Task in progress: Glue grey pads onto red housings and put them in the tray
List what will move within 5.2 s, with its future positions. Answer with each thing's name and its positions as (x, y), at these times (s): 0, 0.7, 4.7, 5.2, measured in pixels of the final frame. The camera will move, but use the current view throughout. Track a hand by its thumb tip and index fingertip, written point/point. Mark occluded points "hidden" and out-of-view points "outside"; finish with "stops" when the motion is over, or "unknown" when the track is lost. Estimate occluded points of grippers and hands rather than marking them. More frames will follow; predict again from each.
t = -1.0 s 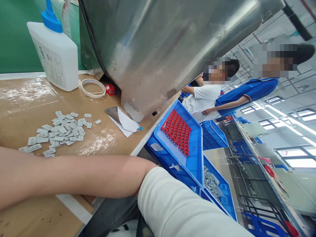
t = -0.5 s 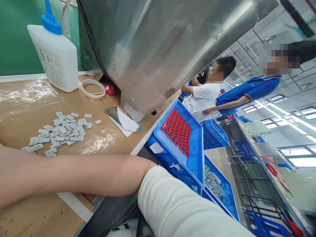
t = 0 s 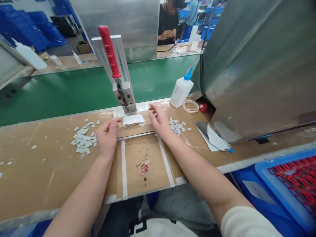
left hand: (119, 120)/(121, 119) (132, 128)/(131, 121) unknown
right hand: (150, 113)/(147, 107) (140, 127)/(138, 120) unknown

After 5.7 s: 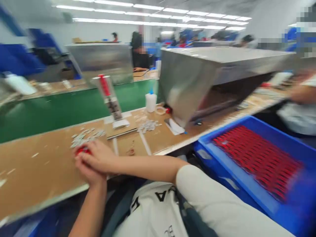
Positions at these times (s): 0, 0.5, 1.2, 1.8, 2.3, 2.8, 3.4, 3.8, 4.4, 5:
red housing: (82, 151) (80, 159) (87, 166) (102, 160) (114, 154) (119, 143) (121, 144) (123, 144) (124, 144) (120, 143)
pair of red housings: hidden hidden (82, 159) (84, 168) (83, 164) stops
thin glue applicator stick: hidden (132, 150) (132, 150) (132, 150) (132, 149) (132, 149) (133, 145) (130, 139) (129, 140) (133, 145)
left hand: (78, 156)/(82, 152) (83, 157)/(82, 156) (93, 166)/(91, 156) (92, 169)/(92, 166) (120, 156)/(114, 150) (126, 144)/(119, 138) (127, 146)/(121, 140) (129, 147)/(124, 139) (129, 148)/(125, 140) (126, 145)/(121, 138)
right hand: (77, 160)/(77, 153) (83, 159)/(82, 154) (98, 168)/(92, 161) (131, 148)/(139, 148) (132, 147)/(139, 148) (129, 147)/(140, 149) (131, 139)/(142, 145) (132, 135)/(139, 141) (130, 137)/(139, 142) (135, 135)/(140, 142)

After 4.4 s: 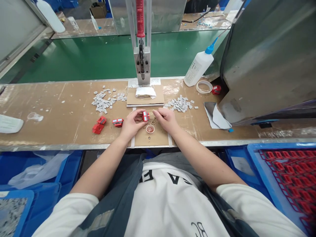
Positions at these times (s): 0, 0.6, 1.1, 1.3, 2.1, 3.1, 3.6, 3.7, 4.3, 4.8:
red housing: (143, 117) (140, 114) (146, 107) (146, 108) (148, 109) (140, 103) (152, 99) (148, 99) (150, 103) (150, 104)
thin glue applicator stick: (151, 115) (154, 121) (152, 125) stops
small grey pad: hidden hidden hidden (163, 108) (153, 106) (156, 103) (160, 96) (157, 98) (154, 103) (153, 104)
left hand: (149, 122)/(146, 111) (146, 119)/(142, 108) (153, 112)/(148, 101) (153, 114)/(147, 104) (152, 115)/(150, 102) (151, 107)/(143, 99) (157, 102)/(152, 94) (156, 103)/(150, 96) (152, 105)/(151, 102) (151, 106)/(150, 103)
right hand: (153, 111)/(162, 120) (160, 110)/(162, 120) (163, 108)/(164, 108) (163, 109)/(164, 110) (152, 106)/(154, 109) (155, 102)/(157, 104) (158, 98)/(155, 97) (157, 99)/(156, 97) (155, 105)/(154, 106) (155, 106)/(154, 108)

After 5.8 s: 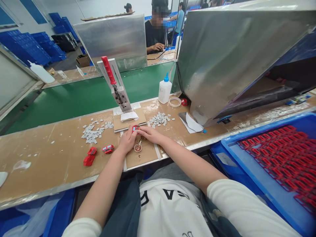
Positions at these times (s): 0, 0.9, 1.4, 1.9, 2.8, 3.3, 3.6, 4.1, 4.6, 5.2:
red housing: (135, 128) (136, 126) (133, 127) (135, 129) (123, 136) (125, 133) (124, 129) (127, 131) (131, 134) (133, 134)
thin glue applicator stick: (139, 144) (139, 144) (139, 144) (139, 144) (139, 144) (140, 144) (140, 146) (138, 144) (139, 130) (139, 131)
right hand: (137, 131)/(142, 136) (136, 130)/(137, 134) (135, 132)/(136, 134) (137, 134)/(139, 136) (140, 142)/(148, 144) (138, 142)/(142, 143) (141, 145)/(142, 145) (139, 143)/(148, 146) (144, 125)/(149, 134) (142, 126)/(148, 134)

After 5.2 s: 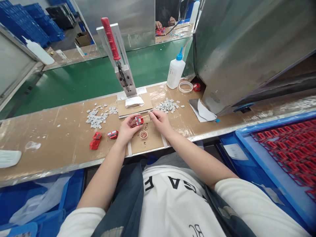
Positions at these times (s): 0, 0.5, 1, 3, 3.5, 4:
red housing: (138, 120) (138, 121) (137, 120) hidden (246, 139) (243, 141)
thin glue applicator stick: (145, 117) (145, 117) (146, 123) hidden (146, 130) (146, 130)

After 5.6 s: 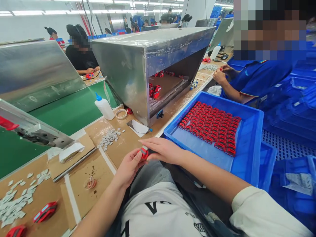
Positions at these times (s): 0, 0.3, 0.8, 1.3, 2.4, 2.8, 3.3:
red housing: (144, 153) (158, 130) hidden hidden hidden hidden hidden
red housing: (45, 212) (45, 212) (45, 212) (46, 214) (63, 185) (65, 182) (68, 180)
small yellow-grey insert: (145, 149) (160, 127) hidden hidden hidden hidden hidden
left hand: (142, 151)/(148, 153) (139, 151)/(147, 147) (124, 188)/(129, 177) (58, 207)/(53, 202) (71, 186)/(68, 175) (68, 185)/(67, 176) (77, 181)/(68, 176)
right hand: (146, 159)/(138, 144) (160, 135)/(156, 123) (173, 97)/(176, 101) unknown

